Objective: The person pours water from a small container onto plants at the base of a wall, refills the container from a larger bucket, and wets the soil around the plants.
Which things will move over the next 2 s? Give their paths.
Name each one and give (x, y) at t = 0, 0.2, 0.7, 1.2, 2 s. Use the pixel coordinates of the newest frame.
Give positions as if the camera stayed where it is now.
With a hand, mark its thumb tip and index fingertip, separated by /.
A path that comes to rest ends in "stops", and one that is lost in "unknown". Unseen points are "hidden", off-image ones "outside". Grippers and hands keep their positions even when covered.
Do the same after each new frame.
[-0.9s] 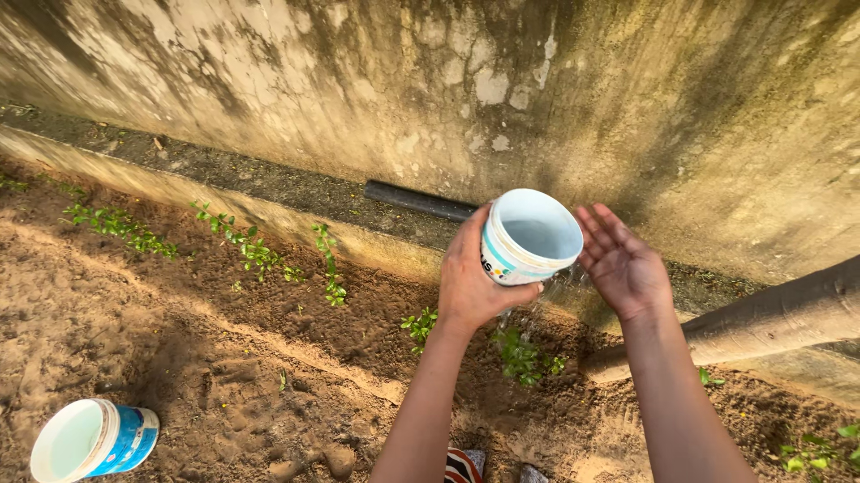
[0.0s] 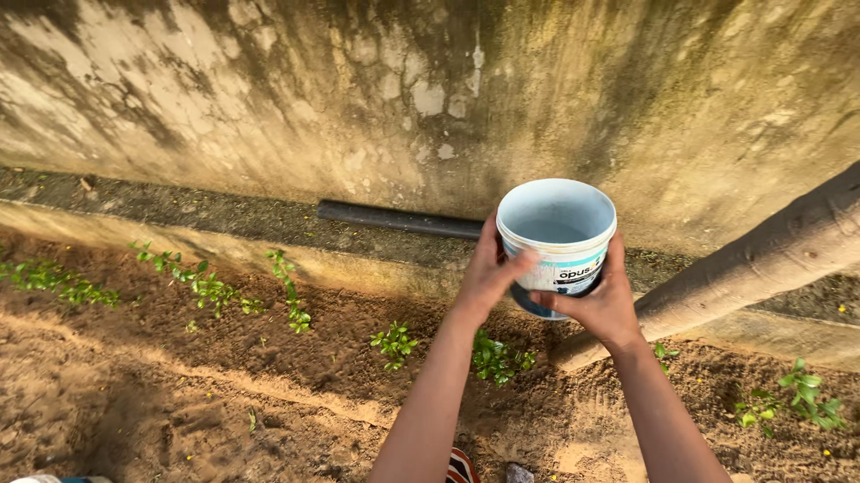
small white and blue plastic container: (555, 248) (550, 242) (498, 248) (538, 232) (469, 230)
left hand: (526, 249)/(507, 203) (465, 220)/(490, 221) (438, 237)/(452, 234) (397, 189)/(407, 190) (422, 248)/(433, 247)
right hand: (536, 301)/(589, 214) (544, 303)/(595, 206) (514, 307)/(528, 210) (532, 290)/(585, 193) (486, 291)/(492, 191)

